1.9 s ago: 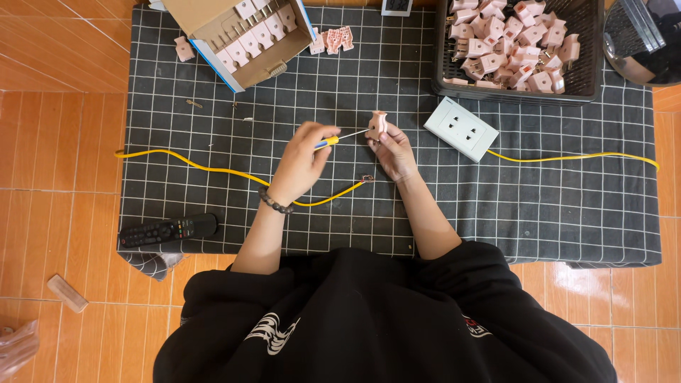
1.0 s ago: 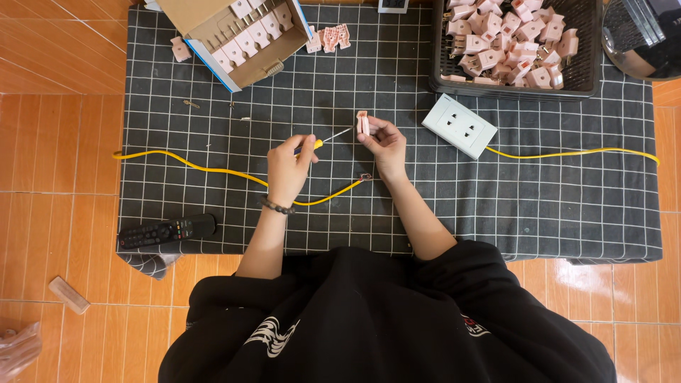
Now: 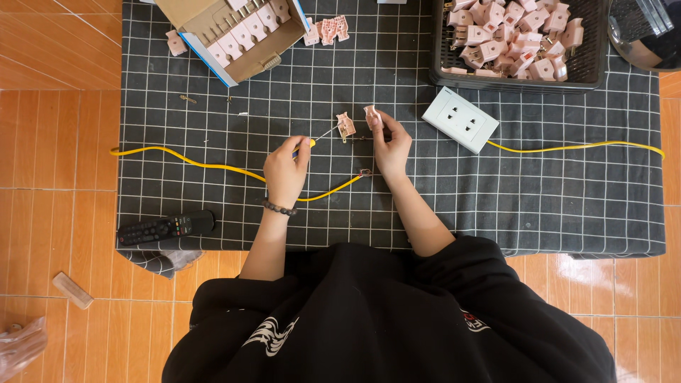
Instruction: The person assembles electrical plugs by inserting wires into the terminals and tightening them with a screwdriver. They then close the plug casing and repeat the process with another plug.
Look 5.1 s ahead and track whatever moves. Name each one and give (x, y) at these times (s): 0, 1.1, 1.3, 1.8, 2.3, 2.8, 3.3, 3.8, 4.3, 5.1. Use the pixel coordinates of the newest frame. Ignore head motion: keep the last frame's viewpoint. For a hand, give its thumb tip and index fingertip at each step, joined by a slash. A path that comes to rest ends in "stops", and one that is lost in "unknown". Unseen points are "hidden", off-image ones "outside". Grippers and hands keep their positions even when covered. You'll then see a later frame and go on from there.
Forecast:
yellow-handled screwdriver: (314, 141) (308, 154) (308, 157) (323, 157) stops
brass plug pin: (360, 138) (354, 141) (361, 140) (376, 136) (375, 138) (371, 141) stops
left hand: (308, 140)/(307, 142) (303, 149)/(306, 149) (303, 151)/(308, 152) (324, 158)/(324, 149) (324, 157)/(328, 147) (322, 157)/(327, 149) (323, 144)/(323, 147) (320, 149)/(324, 145) stops
right hand: (374, 116)/(375, 109) (358, 146)/(357, 141) (361, 139)/(365, 133) (382, 127)/(376, 128) (380, 129)/(372, 132) (372, 133)/(367, 137) stops

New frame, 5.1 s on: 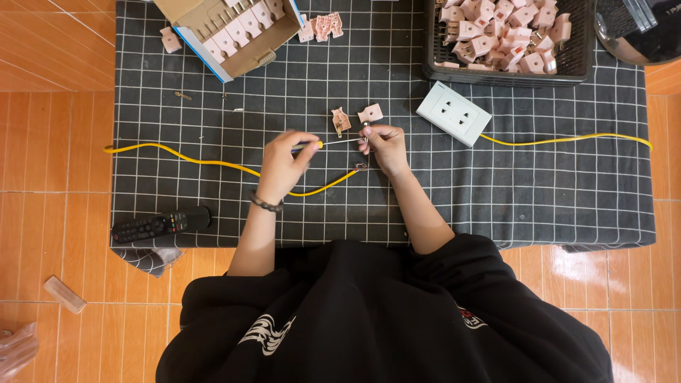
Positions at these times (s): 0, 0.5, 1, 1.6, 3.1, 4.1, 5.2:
yellow-handled screwdriver: (320, 145) (307, 140) (302, 144) stops
brass plug pin: (365, 133) (365, 130) (368, 126) (367, 125) (353, 135) stops
left hand: (318, 143)/(318, 138) (305, 141)/(306, 135) (335, 155)/(334, 152) (347, 147)/(349, 146) (347, 138)/(347, 132) (346, 138)/(349, 138) (346, 148)/(341, 128)
right hand: (364, 126)/(360, 133) (366, 121)/(360, 126) (372, 118)/(365, 118) (370, 119)/(364, 118) (358, 136)/(357, 130) (351, 141)/(353, 136) (353, 134)/(351, 130)

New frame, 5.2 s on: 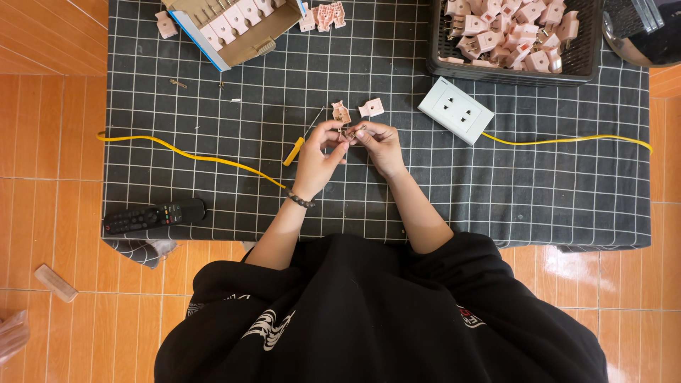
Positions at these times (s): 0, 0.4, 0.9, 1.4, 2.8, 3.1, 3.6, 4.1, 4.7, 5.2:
yellow-handled screwdriver: (301, 139) (301, 139) (301, 141) (301, 153) (313, 135) (315, 140) (321, 138) (319, 138) (285, 126) (287, 129)
left hand: (347, 144)/(342, 124) (343, 144)/(339, 121) (300, 149)/(294, 126) (303, 156)/(300, 149) (310, 140)/(313, 130) (315, 134)/(320, 120) (322, 139)/(331, 130) (323, 138)/(320, 111) (285, 126)/(284, 118) (339, 132)/(340, 128)

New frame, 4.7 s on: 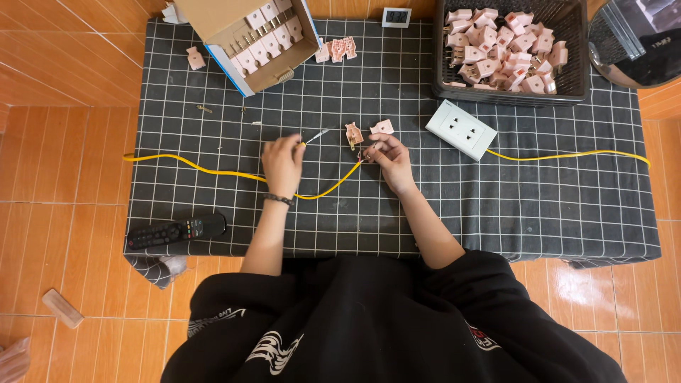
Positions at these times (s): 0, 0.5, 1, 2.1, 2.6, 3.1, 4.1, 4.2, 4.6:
yellow-handled screwdriver: (302, 145) (304, 147) (304, 147) (322, 146) (339, 155) (340, 149) (339, 156) stops
brass plug pin: (352, 145) (355, 146) (361, 145) (381, 143) (381, 147) stops
left hand: (302, 144)/(300, 138) (352, 149)/(353, 146) (355, 144)/(356, 143) (318, 151)/(317, 142) (337, 159)/(339, 149) (333, 154)/(340, 146) (337, 148)/(335, 152) (334, 154)/(339, 143) (336, 147)/(337, 149)
right hand: (368, 148)/(370, 135) (364, 154)/(365, 145) (366, 153)/(366, 140) (388, 141)/(384, 138) (385, 144)/(381, 140) (382, 147)/(379, 144) stops

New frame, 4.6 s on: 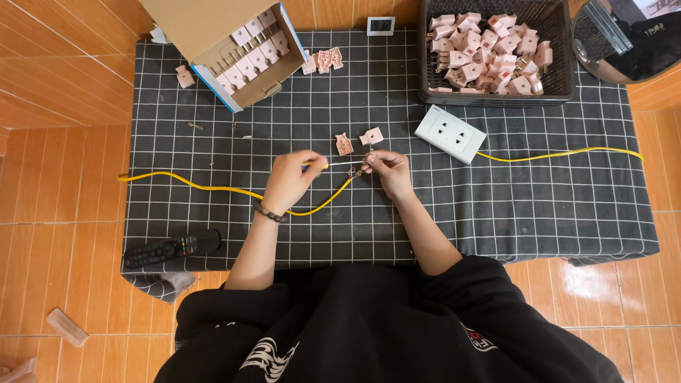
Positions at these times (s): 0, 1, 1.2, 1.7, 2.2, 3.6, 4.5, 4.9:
yellow-handled screwdriver: (326, 165) (300, 154) stops
left hand: (325, 159)/(327, 160) (353, 177)/(348, 176) (355, 174)/(349, 169) (353, 167)/(354, 166) (352, 165)/(353, 164) (356, 157)/(356, 159) (356, 167)/(357, 166) (289, 166)/(291, 156)

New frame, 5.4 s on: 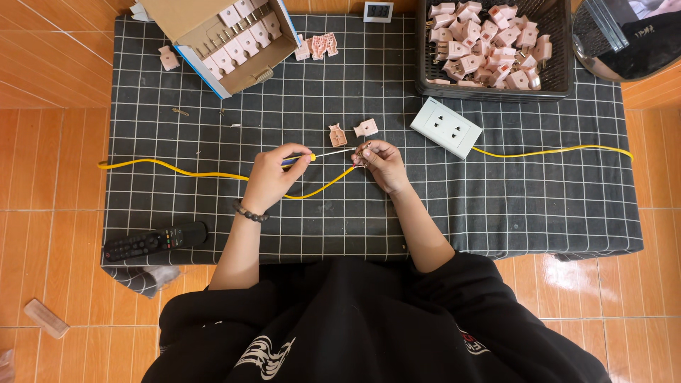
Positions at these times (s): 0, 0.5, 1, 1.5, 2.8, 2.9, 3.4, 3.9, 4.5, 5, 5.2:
yellow-handled screwdriver: (313, 156) (316, 157) (320, 152) (323, 153) (277, 143) stops
yellow cable: (227, 176) (227, 175) (226, 177) (227, 177) (225, 176) (225, 175) (223, 179) (221, 185) (229, 183) (240, 184) (241, 184)
brass plug pin: (360, 160) hidden hidden hidden (363, 157) (362, 157) (328, 135) (322, 133) (323, 126) (366, 135) (367, 135)
brass plug pin: (361, 149) (361, 151) (359, 153) (362, 151) (365, 147) (364, 147) (323, 134) (310, 132) (311, 122) (357, 133) (358, 133)
left hand: (309, 158)/(312, 153) (313, 157)/(317, 152) (317, 153)/(320, 149) (323, 147)/(324, 135) (275, 146)/(277, 139) (301, 153)/(300, 151) (327, 167)/(327, 167) (319, 168)/(321, 167) (320, 160)/(325, 158) (357, 168)/(357, 168) (357, 168)/(356, 169)
right hand: (364, 149)/(363, 147) (362, 151)/(361, 148) (358, 154)/(360, 152) (362, 152)/(362, 151) (365, 148)/(365, 145) (365, 147)/(365, 145) (360, 146)/(363, 132) (359, 144)/(372, 117) (361, 152)/(366, 118) (359, 154)/(360, 121) (363, 142)/(359, 122)

